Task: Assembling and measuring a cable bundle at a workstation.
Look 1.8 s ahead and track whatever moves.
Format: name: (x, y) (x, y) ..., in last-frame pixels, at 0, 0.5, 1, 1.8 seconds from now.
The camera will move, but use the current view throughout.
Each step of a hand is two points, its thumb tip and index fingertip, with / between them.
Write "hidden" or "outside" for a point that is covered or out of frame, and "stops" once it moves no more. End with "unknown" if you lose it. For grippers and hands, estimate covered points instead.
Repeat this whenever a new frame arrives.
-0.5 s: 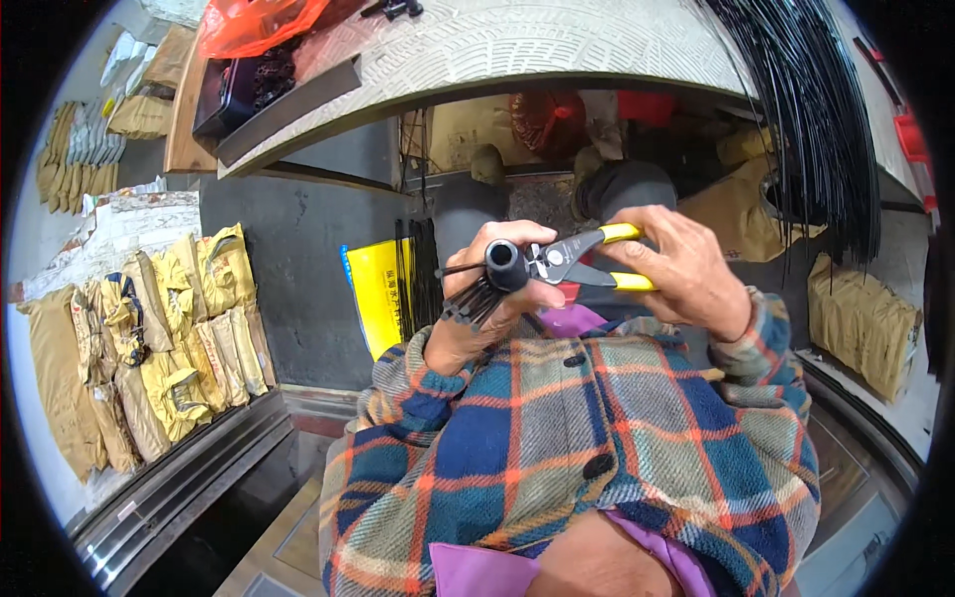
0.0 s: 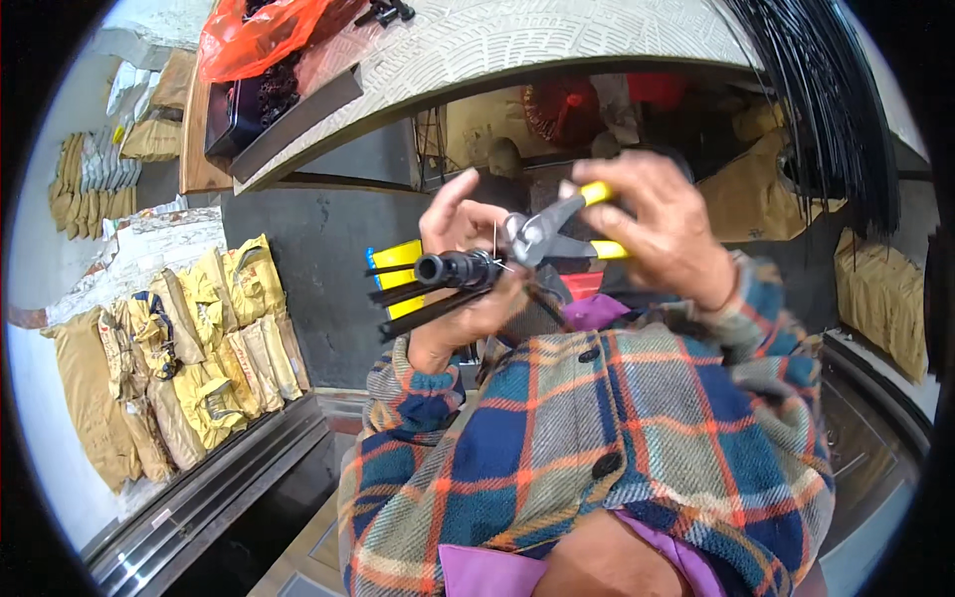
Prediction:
yellow-handled pliers: (560, 231) (564, 231) (591, 291) (554, 243)
black rod bundle with plastic hub: (463, 275) (445, 273) (459, 303) (445, 274)
left hand: (545, 268)/(462, 169) (514, 251)/(422, 174) (527, 335)/(515, 248) (505, 296)/(478, 218)
right hand: (611, 228)/(591, 204) (592, 229)/(572, 197) (652, 358)/(600, 250) (629, 242)/(598, 224)

